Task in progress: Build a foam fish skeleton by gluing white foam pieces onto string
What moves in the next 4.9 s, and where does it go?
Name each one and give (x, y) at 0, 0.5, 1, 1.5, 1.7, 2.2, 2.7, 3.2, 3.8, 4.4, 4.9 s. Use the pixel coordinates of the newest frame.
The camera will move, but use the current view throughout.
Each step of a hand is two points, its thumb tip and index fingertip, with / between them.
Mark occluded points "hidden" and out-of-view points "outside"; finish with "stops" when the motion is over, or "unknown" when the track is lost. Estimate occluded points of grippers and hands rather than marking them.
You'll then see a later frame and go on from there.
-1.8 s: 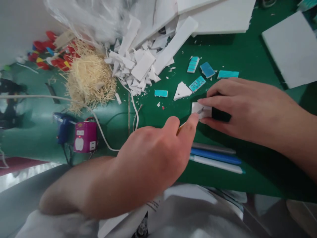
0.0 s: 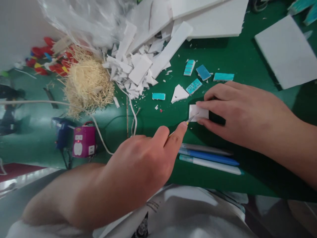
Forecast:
yellow utility knife: (189, 120) (184, 124) (180, 126) (181, 125) (181, 125) (164, 132) (181, 122) (186, 119) (191, 117) (195, 116) (194, 115)
left hand: (162, 148)/(184, 125) (159, 143)/(178, 127) (160, 143)/(175, 128) (155, 143)/(175, 128) (156, 142)/(176, 128) (152, 142)/(167, 122) (168, 130)/(181, 116) (170, 131)/(182, 117) (170, 136)/(184, 119) (169, 136)/(190, 116) (169, 136)/(186, 117)
right hand: (200, 114)/(200, 114) (198, 115)/(201, 114) (199, 114)/(200, 113) (198, 115)/(201, 113) (199, 115)/(201, 113) (207, 116)/(188, 100) (203, 114)/(189, 99) (202, 115)/(189, 107) (201, 116)/(196, 114) (198, 116)/(195, 115) (197, 116)/(197, 117)

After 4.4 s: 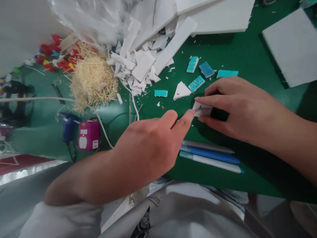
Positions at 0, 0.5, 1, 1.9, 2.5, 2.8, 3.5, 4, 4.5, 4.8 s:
yellow utility knife: (196, 112) (195, 112) (194, 113) (192, 116) (192, 115) (190, 116) (172, 121) (159, 119) hidden hidden
small white foam rectangle with V notch: (203, 110) (202, 109) (202, 109) (201, 109) (201, 110) (201, 110) (201, 109) (203, 110) (202, 103) (199, 108)
left hand: (169, 131)/(191, 112) (169, 132)/(187, 114) (172, 132)/(190, 113) (169, 136)/(188, 116) (169, 135)/(187, 116) (169, 138)/(185, 118) (159, 136)/(172, 117) (151, 126)/(156, 111) (201, 113)/(192, 116) (200, 121)/(191, 122)
right hand: (200, 114)/(197, 112) (199, 113)/(199, 114) (199, 113)/(198, 113) (200, 112)/(199, 113) (199, 113)/(198, 111) (199, 113)/(199, 112) (199, 114)/(196, 110) (202, 108)/(192, 94) (202, 106)/(202, 85) (200, 105)/(200, 96)

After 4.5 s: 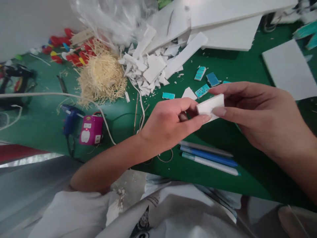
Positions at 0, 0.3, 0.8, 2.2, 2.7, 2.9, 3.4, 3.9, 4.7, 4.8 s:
small white foam rectangle with V notch: (211, 108) (208, 112) (207, 114) (208, 114) (209, 118) (212, 122) (213, 117) (211, 104) (204, 110) (204, 110)
left hand: (209, 117)/(199, 119) (207, 124)/(199, 124) (212, 128)/(195, 126) (206, 125)/(200, 122) (214, 127)/(197, 129) (222, 136)/(198, 133) (220, 128)/(195, 128) (201, 117)/(193, 110) (203, 119)/(196, 112) (199, 118)/(197, 111)
right hand: (210, 111)/(213, 92) (209, 110)/(210, 101) (207, 113)/(210, 103) (207, 112)/(210, 107) (208, 113)/(209, 109) (212, 114)/(210, 112) (214, 108)/(210, 109) (212, 100)/(216, 95) (206, 109)/(203, 106) (205, 108)/(204, 106)

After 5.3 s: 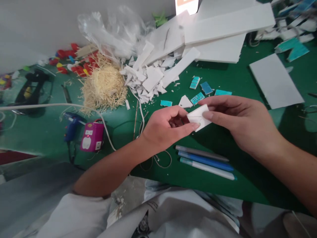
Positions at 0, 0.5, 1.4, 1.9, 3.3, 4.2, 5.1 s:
yellow utility knife: hidden (175, 128) (196, 122) hidden hidden hidden hidden
small white foam rectangle with V notch: (200, 117) (202, 122) (203, 123) (204, 122) (203, 124) (198, 121) (194, 124)
left hand: (200, 126)/(190, 125) (177, 135)/(169, 131) (178, 132)/(191, 121) (175, 133)/(193, 121) (168, 136)/(181, 132) (167, 135)/(184, 120) (164, 137)/(187, 124)
right hand: (201, 113)/(197, 106) (205, 114)/(198, 112) (202, 120)/(196, 116) (201, 120)/(196, 116) (200, 122)/(195, 119) (210, 122)/(196, 112) (198, 127)/(189, 123)

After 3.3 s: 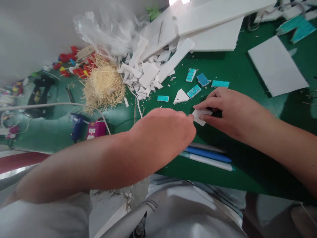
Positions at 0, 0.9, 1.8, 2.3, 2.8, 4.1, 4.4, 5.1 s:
small white foam rectangle with V notch: (201, 116) (196, 114) (191, 117) (190, 117) (190, 117) (195, 110) (195, 113) (208, 98)
left hand: (164, 130)/(178, 126) (164, 128)/(181, 113) (161, 131)/(184, 118) (162, 133)/(185, 118) (154, 133)/(177, 123) (186, 123)/(180, 106) (193, 118)/(184, 121) (162, 89)/(161, 78)
right hand: (197, 114)/(193, 112) (207, 114)/(193, 105) (195, 120)/(186, 117) (194, 119)/(186, 117) (194, 119)/(186, 117) (196, 113)/(189, 93) (195, 113)/(189, 101) (205, 94)/(207, 84)

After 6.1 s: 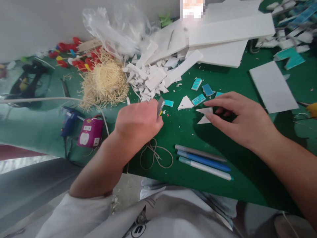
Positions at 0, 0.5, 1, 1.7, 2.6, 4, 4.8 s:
white foam triangle with eye hole: (185, 103) (185, 103) (189, 110) (191, 112) (192, 114) (192, 114) (181, 96)
left hand: (156, 115)/(153, 116) (170, 101)/(185, 97) (181, 112)/(183, 105) (187, 116)/(187, 111) (188, 116)/(189, 114) (187, 116)/(195, 102) (177, 102)/(176, 94)
right hand: (206, 113)/(201, 108) (203, 122)/(199, 107) (202, 124)/(199, 107) (203, 122)/(199, 107) (200, 119)/(197, 114) (200, 119)/(192, 114) (204, 122)/(197, 110)

